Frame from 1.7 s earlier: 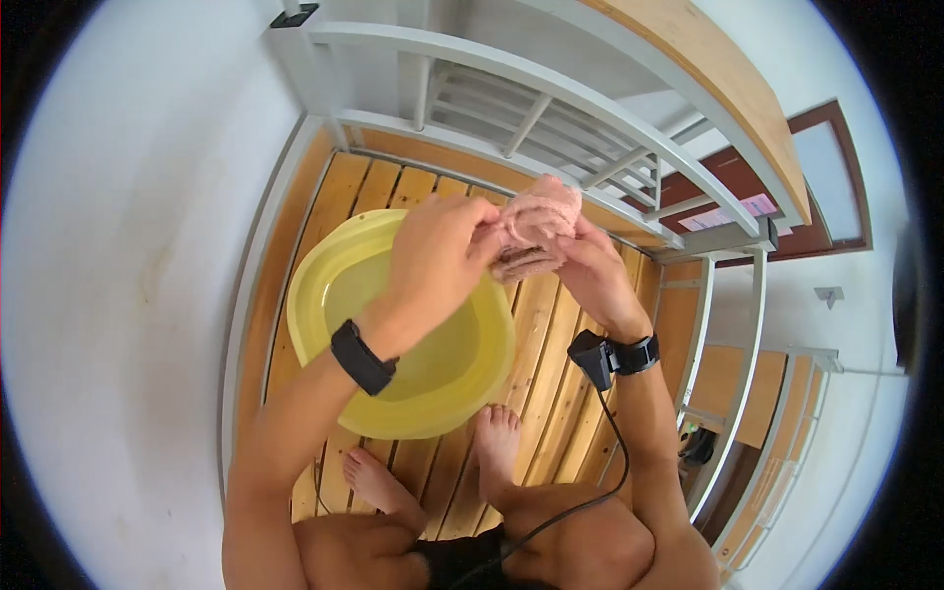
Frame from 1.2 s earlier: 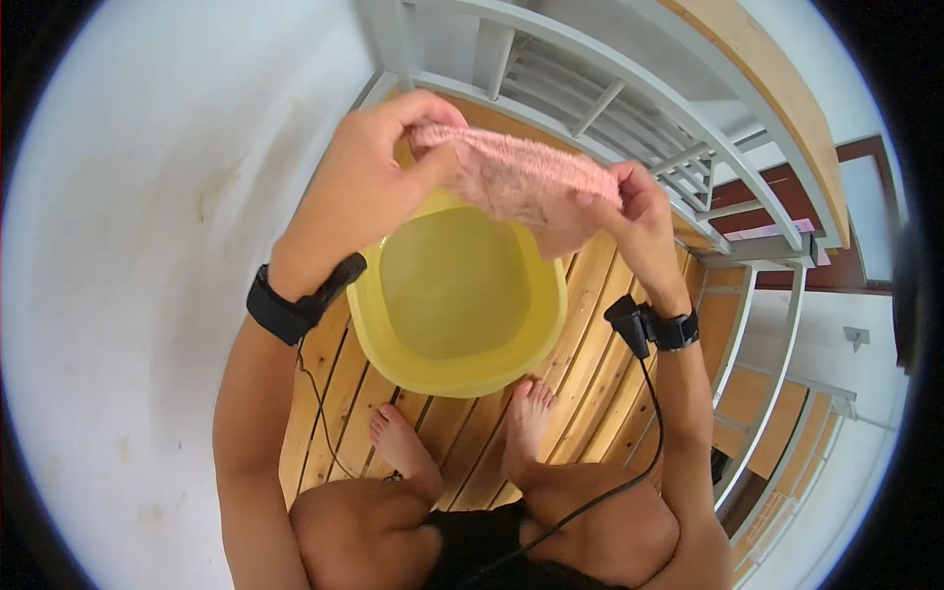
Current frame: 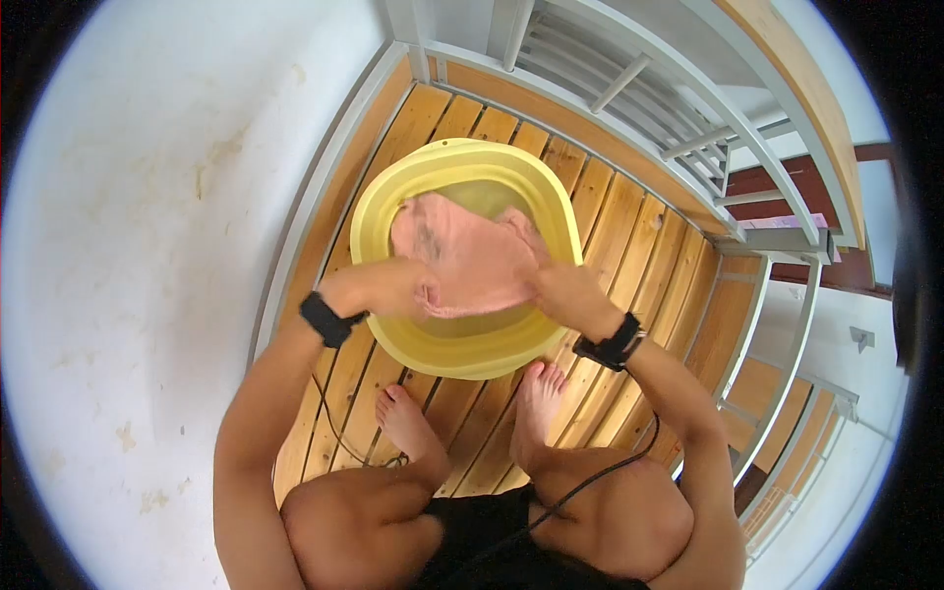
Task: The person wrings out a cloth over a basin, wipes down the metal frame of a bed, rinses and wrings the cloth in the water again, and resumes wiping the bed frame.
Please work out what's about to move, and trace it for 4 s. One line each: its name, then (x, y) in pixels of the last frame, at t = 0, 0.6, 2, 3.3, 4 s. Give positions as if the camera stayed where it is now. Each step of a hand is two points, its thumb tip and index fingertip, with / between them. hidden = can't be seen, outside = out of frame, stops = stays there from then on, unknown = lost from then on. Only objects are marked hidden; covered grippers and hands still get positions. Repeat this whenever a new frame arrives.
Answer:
pink cloth: (469, 257) (454, 263) (463, 267) (471, 232) (462, 238)
left hand: (423, 315)/(427, 303) (458, 246)/(454, 229) (443, 262)/(439, 251) (430, 231)/(421, 223) (447, 246)/(433, 230)
right hand: (541, 290)/(525, 267) (462, 256)/(460, 237) (480, 265)/(498, 259) (501, 228)/(510, 220) (477, 243)/(497, 221)

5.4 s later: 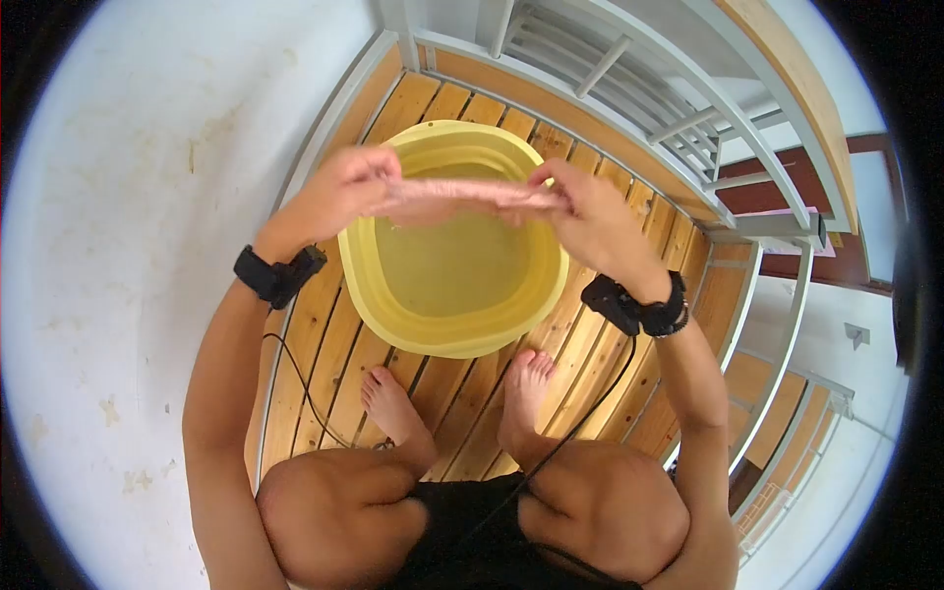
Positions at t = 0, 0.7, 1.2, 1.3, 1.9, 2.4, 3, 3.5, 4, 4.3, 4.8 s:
pink cloth: (465, 198) (444, 220) (443, 230) (446, 234) (486, 240) (486, 235) (471, 255) stops
left hand: (388, 190)/(386, 191) (436, 208)/(442, 211) (413, 215)/(405, 216) (424, 213)/(416, 203) (449, 241)/(451, 227) (464, 236)/(473, 196) (449, 255)/(442, 246) (450, 249)/(443, 240) (454, 253)/(457, 241) (459, 247)/(463, 238) (463, 252)/(467, 244)
right hand: (549, 209)/(542, 186) (451, 208)/(446, 210) (482, 221)/(495, 210) (466, 226)/(478, 217) (459, 246)/(454, 234) (451, 261)/(445, 253) (453, 298)/(448, 290) (504, 217)/(490, 193) (492, 211)/(473, 182) (492, 208)/(479, 178) (490, 220)/(479, 194)

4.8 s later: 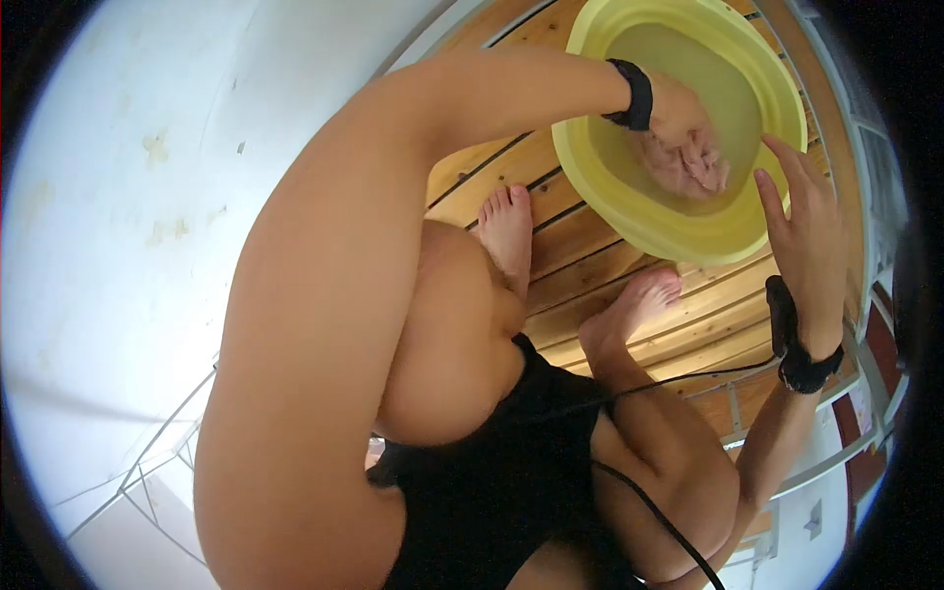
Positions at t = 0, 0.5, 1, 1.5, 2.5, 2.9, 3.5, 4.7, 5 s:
pink cloth: (684, 159) (667, 121) (673, 136) (727, 178) (702, 168) (676, 166) (673, 177) (701, 122) (726, 122)
left hand: (686, 149)/(690, 142) (728, 188)/(724, 178) (733, 212)/(726, 206) (730, 145)/(735, 134) (691, 145)/(697, 136) (697, 183)/(711, 172) (693, 185)/(722, 169) (687, 65)/(679, 52) (676, 66)/(653, 48)
right hand: (770, 173)/(774, 137) (850, 148)/(852, 129) (853, 135)/(851, 105) (846, 127)/(851, 118) (690, 226)/(697, 223) (752, 132)/(755, 128) (702, 117)/(700, 113) (735, 134)/(736, 138) (777, 170)/(780, 151)

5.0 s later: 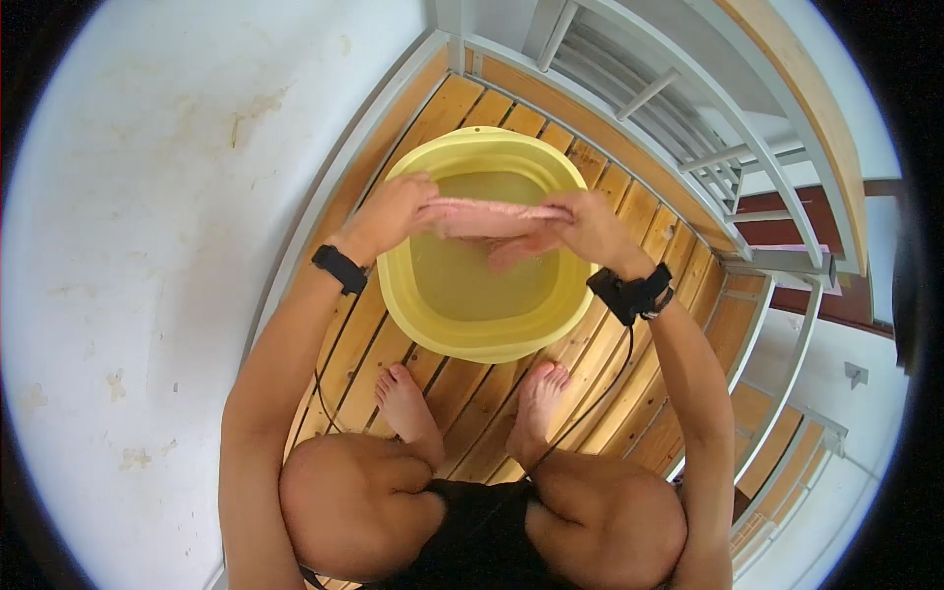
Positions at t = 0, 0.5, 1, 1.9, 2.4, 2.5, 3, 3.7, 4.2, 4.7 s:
pink cloth: (494, 226) (496, 218) (495, 220) (497, 240) (488, 228) (492, 231) (499, 223) (516, 253) (506, 241) (504, 277)
left hand: (443, 214)/(425, 210) (454, 239)/(432, 239) (471, 206)/(454, 198) (482, 255)/(487, 221) (487, 233)/(491, 215) (485, 229)/(495, 211) (490, 204)/(498, 212) (494, 273)/(524, 228) (475, 249)/(481, 211) (500, 275)/(506, 264)
right hand: (548, 224)/(544, 209) (551, 230)/(549, 225) (491, 218)/(495, 213) (497, 244)/(502, 245) (540, 216)/(522, 237) (536, 207)/(500, 222) (481, 251)/(479, 240) (493, 290)/(485, 269) (499, 264)/(497, 261) (479, 302)/(492, 298)

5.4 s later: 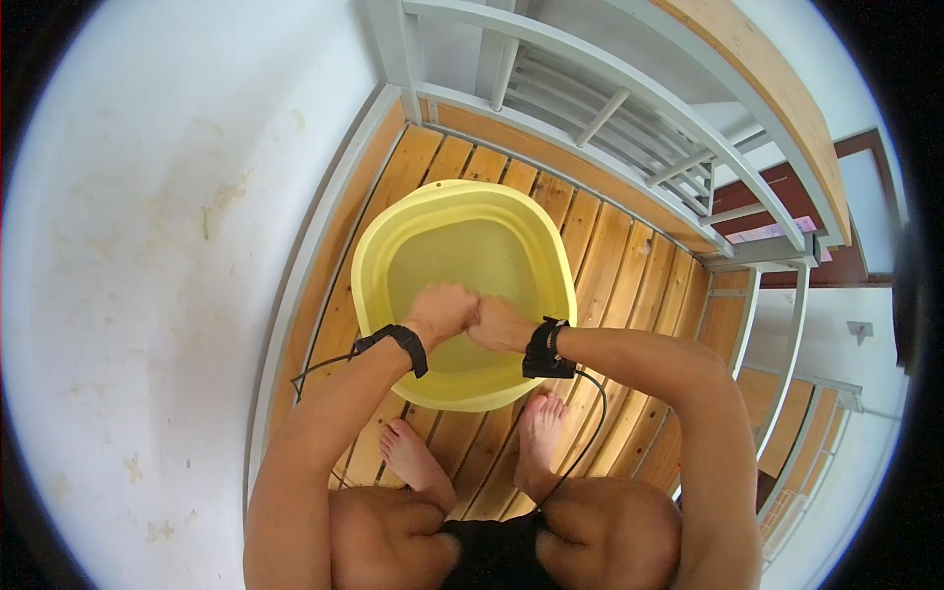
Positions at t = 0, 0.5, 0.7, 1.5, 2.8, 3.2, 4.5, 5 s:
pink cloth: (474, 314) (475, 305) (476, 300) (470, 301) (493, 231) (529, 240) (486, 212) (550, 211)
left hand: (464, 315)/(462, 308) (456, 317)/(465, 298) (463, 311)/(469, 276) (456, 300)/(453, 294) (439, 239)/(443, 221) (504, 261)/(504, 240) (448, 163)/(380, 79) (458, 202)/(432, 156)
right hand: (466, 324)/(475, 323) (460, 318)/(475, 309) (464, 322)/(471, 296) (462, 317)/(467, 303) (566, 212)/(551, 202) (553, 256)/(519, 158) (477, 294)/(458, 228) (567, 247)/(566, 193)

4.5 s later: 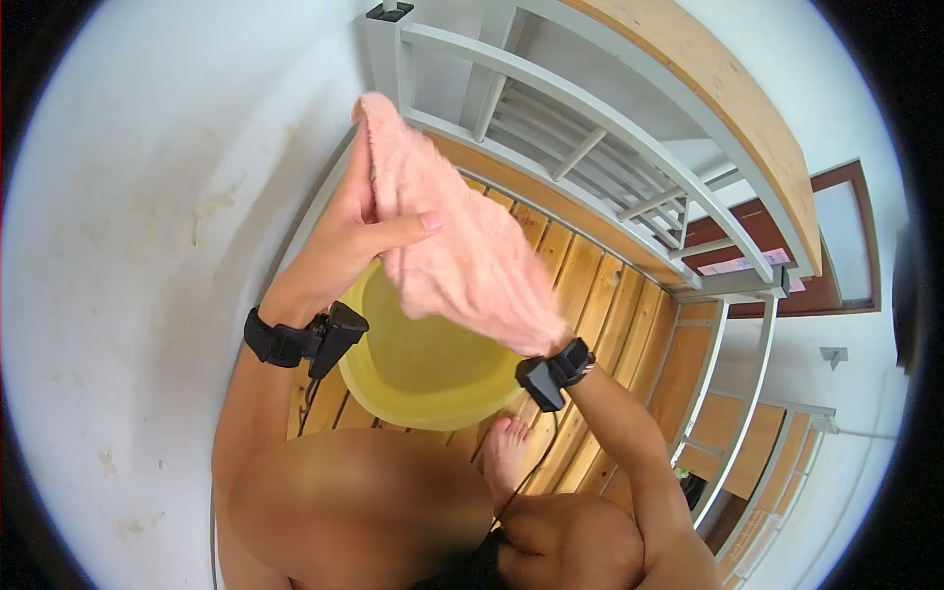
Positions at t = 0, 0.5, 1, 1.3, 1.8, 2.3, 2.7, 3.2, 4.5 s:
pink cloth: (460, 243) (520, 243) (560, 222) (536, 146) (435, 136) (482, 145) (441, 146) (472, 137) (493, 143)
left hand: (429, 198)/(375, 113) (435, 233)/(414, 186) (401, 229)/(386, 207) (357, 266)/(347, 235) (359, 301)/(342, 264) (356, 293)/(345, 258) (356, 306)/(346, 268) (353, 299)/(344, 258) (348, 296)/(341, 252)
right hand: (448, 318)/(434, 256) (534, 278)/(537, 227) (536, 240)/(538, 211) (508, 170)/(513, 158) (435, 143)/(439, 140) (484, 156)/(497, 145) (447, 153)/(447, 138) (482, 169)/(488, 157) (496, 139)/(484, 130)

